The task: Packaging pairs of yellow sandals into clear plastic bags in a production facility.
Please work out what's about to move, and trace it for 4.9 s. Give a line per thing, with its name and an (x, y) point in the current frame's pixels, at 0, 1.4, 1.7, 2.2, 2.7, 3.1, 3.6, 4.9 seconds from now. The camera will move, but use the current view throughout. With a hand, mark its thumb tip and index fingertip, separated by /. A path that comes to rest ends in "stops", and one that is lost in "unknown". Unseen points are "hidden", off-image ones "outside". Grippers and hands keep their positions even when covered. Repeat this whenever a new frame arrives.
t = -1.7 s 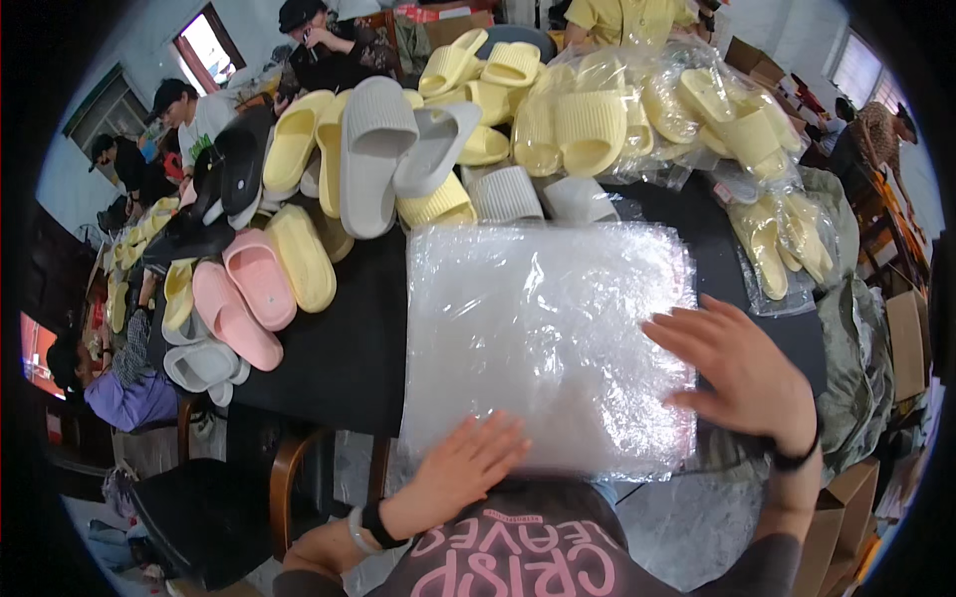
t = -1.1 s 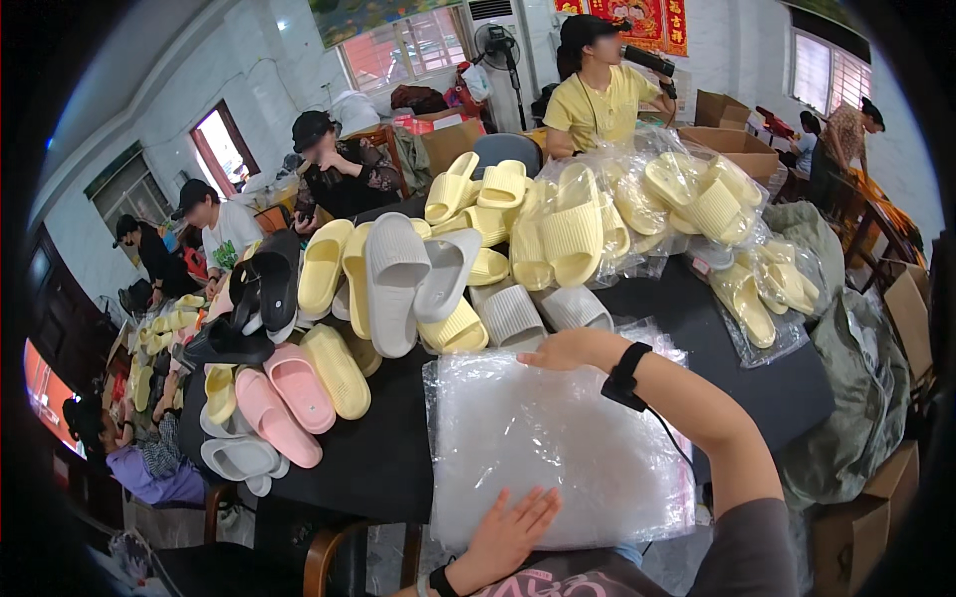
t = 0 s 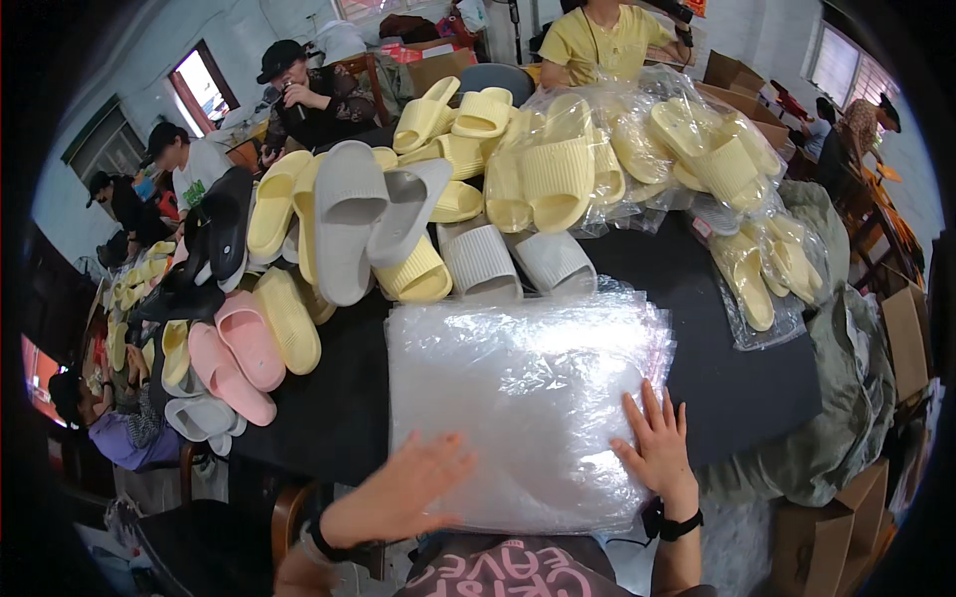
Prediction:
stack of clear plastic bags: (526, 410) (523, 416) (527, 414) (520, 405) (519, 405) (527, 419) (415, 406) (415, 406)
pair of yellow sandals: (541, 175) (541, 175) (541, 175) (541, 175) (541, 175) (541, 175) (541, 175) (571, 394)
single clear plastic bag: (542, 161) (542, 161) (542, 161) (542, 161) (542, 161) (542, 161) (542, 161) (579, 373)
left hand: (457, 521)/(471, 456) (404, 441)/(394, 399) (419, 442)/(389, 397) (439, 453)/(425, 395) (447, 468)/(427, 397) (438, 467)/(420, 391) (449, 483)/(442, 412) (450, 491)/(442, 419)
right hand: (611, 443)/(627, 398) (692, 407)/(671, 384) (672, 415)/(685, 377) (620, 435)/(631, 383) (611, 435)/(623, 390) (658, 405)/(662, 353) (601, 226)/(627, 194) (601, 498)/(583, 463)

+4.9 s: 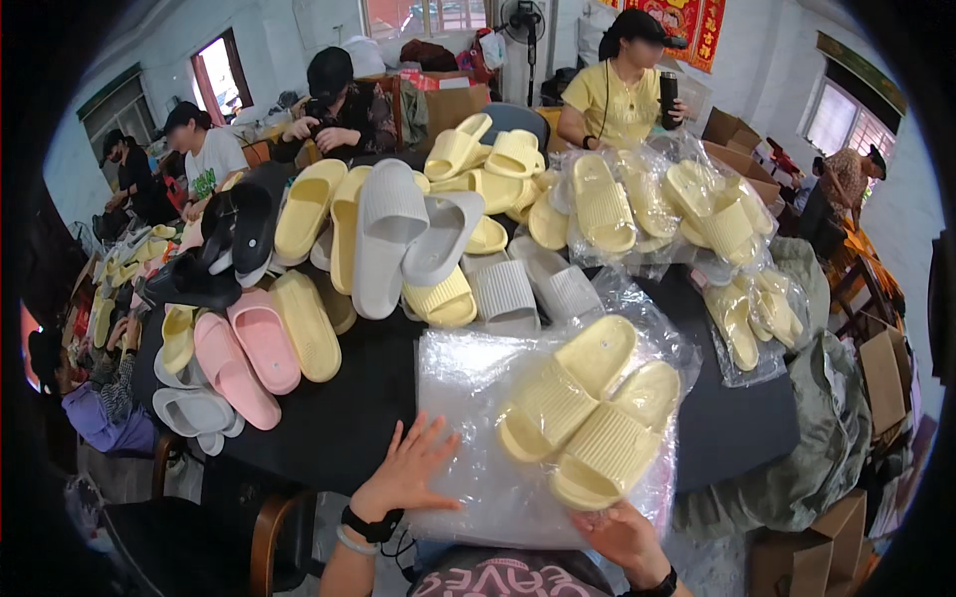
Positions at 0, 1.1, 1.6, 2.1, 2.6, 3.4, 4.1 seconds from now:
pair of yellow sandals: (590, 415) (583, 412) (542, 444) (557, 439) (549, 441) (537, 443) (531, 450)
single clear plastic bag: (600, 396) (595, 408) (556, 443) (570, 443) (563, 445) (543, 444) (540, 451)
left hand: (460, 508)/(455, 438) (442, 482)/(423, 429) (445, 486)/(424, 428) (438, 516)/(431, 469) (426, 506)/(417, 474) (412, 524)/(396, 486) (414, 509)/(405, 464)
right hand: (610, 512)/(590, 482) (623, 478)/(628, 442) (582, 512)/(571, 492) (671, 485)/(676, 476) (660, 508)/(666, 505) (685, 505)/(675, 514) (675, 499)/(660, 486)

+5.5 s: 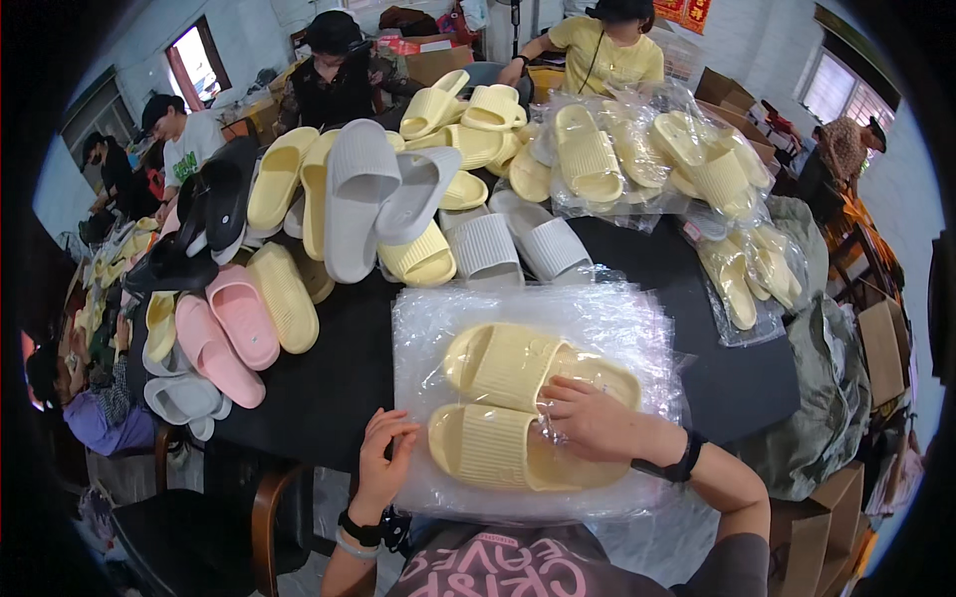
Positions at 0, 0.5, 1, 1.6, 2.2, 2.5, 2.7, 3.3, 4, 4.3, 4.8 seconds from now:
stack of clear plastic bags: (421, 381) (421, 381) (421, 381) (421, 381) (421, 381) (421, 381) (421, 381) (421, 381) (534, 399) stops
pair of yellow sandals: (526, 409) (634, 414) (732, 397) (600, 424) (596, 425) (595, 425) (595, 426) (602, 425) (733, 399) (713, 386) (727, 375)
single clear plastic bag: (538, 406) (527, 402) (524, 402) (497, 395) (492, 393) (490, 394) (489, 395) (493, 396) (530, 401) stops
left hand: (414, 436)/(414, 427) (407, 434)/(409, 428) (402, 435)/(406, 422) (399, 430)/(398, 401) (422, 298)/(425, 299) (413, 295)/(413, 299) (419, 301)/(415, 304) (448, 387)/(440, 332) (391, 373)/(376, 347) (414, 376)/(395, 346) (424, 419)/(404, 360)
right hand: (552, 442)/(534, 429) (661, 450)/(650, 435) (724, 467)/(726, 434) (615, 473)/(609, 456) (612, 470)/(607, 454) (612, 469)/(607, 455) (611, 470)/(606, 456) (615, 472)/(610, 454) (750, 438)/(739, 417) (732, 419)/(722, 396) (738, 399)/(726, 380)

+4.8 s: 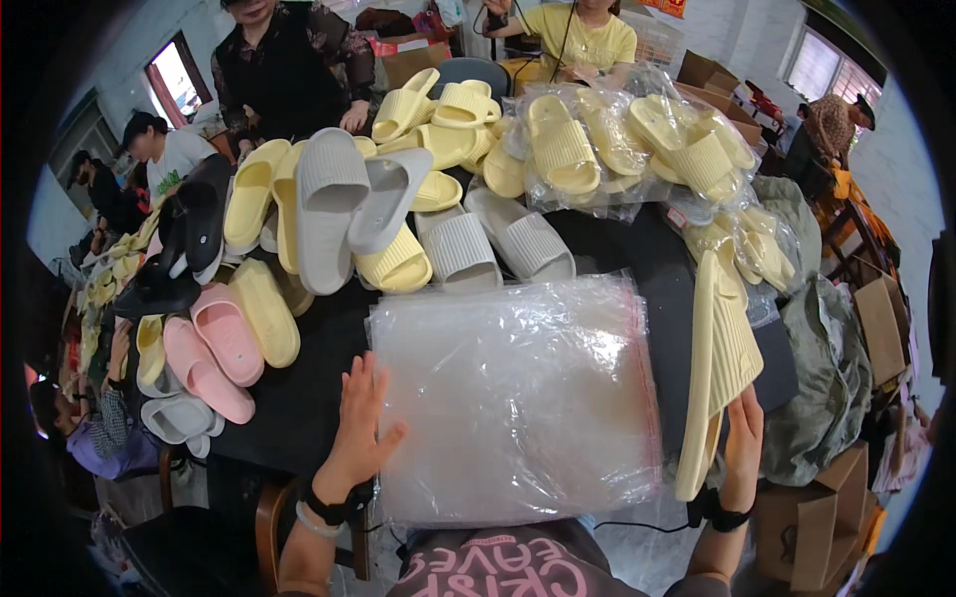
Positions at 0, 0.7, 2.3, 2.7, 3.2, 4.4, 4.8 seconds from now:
stack of clear plastic bags: (512, 403) (492, 384) stops
pair of yellow sandals: (719, 366) (587, 388) (594, 383) (526, 378) (520, 393) (517, 383) (401, 334)
single clear plastic bag: (512, 403) (488, 399) hidden hidden hidden hidden hidden
left hand: (408, 428)/(383, 370) (446, 451)/(424, 388) (442, 464)/(425, 404) (439, 466)/(420, 399) (428, 469)/(407, 401) (536, 431)/(531, 387) (410, 380)/(395, 354)
right hand: (730, 392)/(717, 372) (587, 423)/(595, 395) (597, 424)/(604, 397) (533, 427)/(542, 395) (607, 447)/(627, 399) (601, 444)/(603, 407) (598, 445)/(601, 408)

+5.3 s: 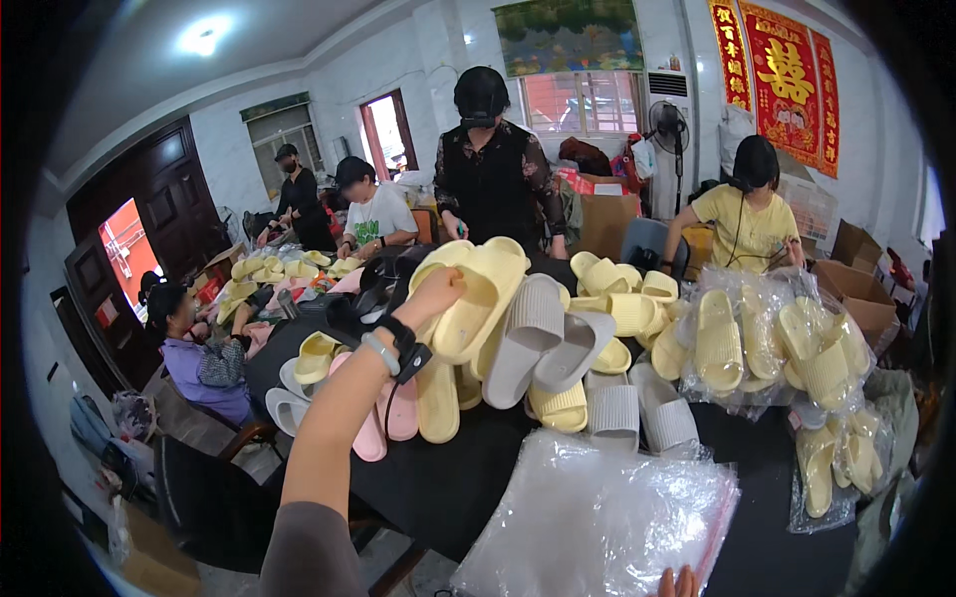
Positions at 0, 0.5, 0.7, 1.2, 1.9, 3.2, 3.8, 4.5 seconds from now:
pair of yellow sandals: (466, 296) (449, 261) (477, 264) (465, 272) stops
large gray sandal: (524, 337) (524, 337) (524, 337) (524, 336) (511, 285) (503, 288) stops
gray slide sandal: (575, 349) (575, 349) (575, 349) (575, 349) (575, 349) (575, 349) (544, 291) (540, 304)
yellow ribbed sandal: (559, 406) (559, 406) (559, 406) (559, 406) (559, 406) (546, 391) (499, 327) (498, 356)
left hand: (466, 283)/(462, 282) (475, 252)/(473, 236) (497, 270)/(499, 253) (490, 412)/(525, 385) (489, 346)/(516, 315) (539, 416)/(564, 392) (516, 349)/(529, 341) (616, 432)/(642, 389)

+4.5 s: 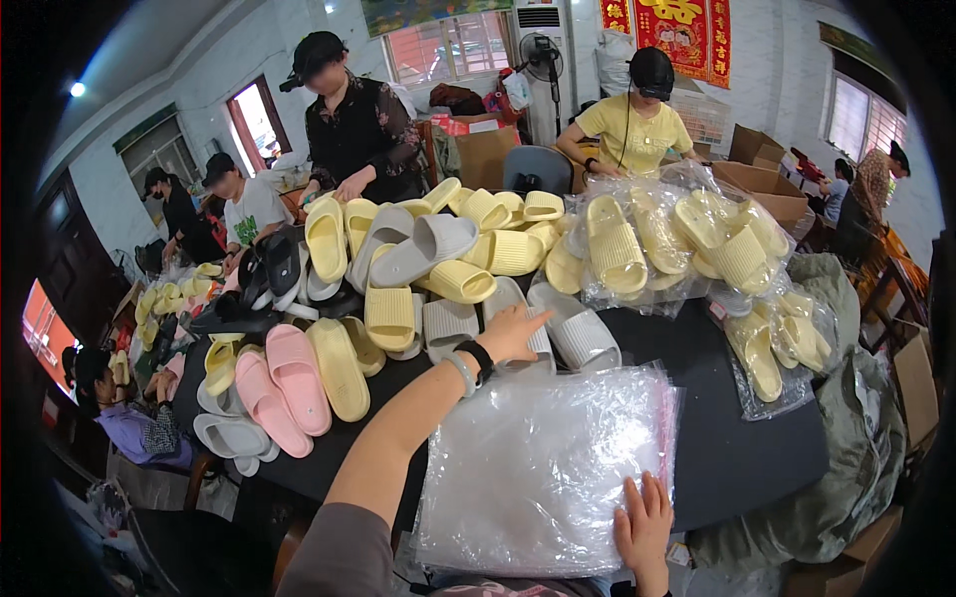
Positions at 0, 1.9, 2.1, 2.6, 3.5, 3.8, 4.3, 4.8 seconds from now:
pink sandal: (270, 403) (237, 385) (222, 378) (203, 363) (200, 394) stops
pink sandal: (299, 379) (299, 379) (299, 379) (238, 400) (234, 395) (229, 386) (219, 355) (217, 357)
left hand: (534, 358)/(549, 309) (289, 430)/(263, 391) (258, 422)/(238, 385) (225, 392)/(213, 367) (271, 433)/(235, 408) (257, 427)/(244, 391) (247, 377)/(233, 356) (313, 393)/(282, 359)
right hand: (619, 515)/(631, 485) (639, 505)/(648, 476) (642, 504)/(652, 475) (651, 503)/(663, 473) (641, 503)/(654, 474) stops

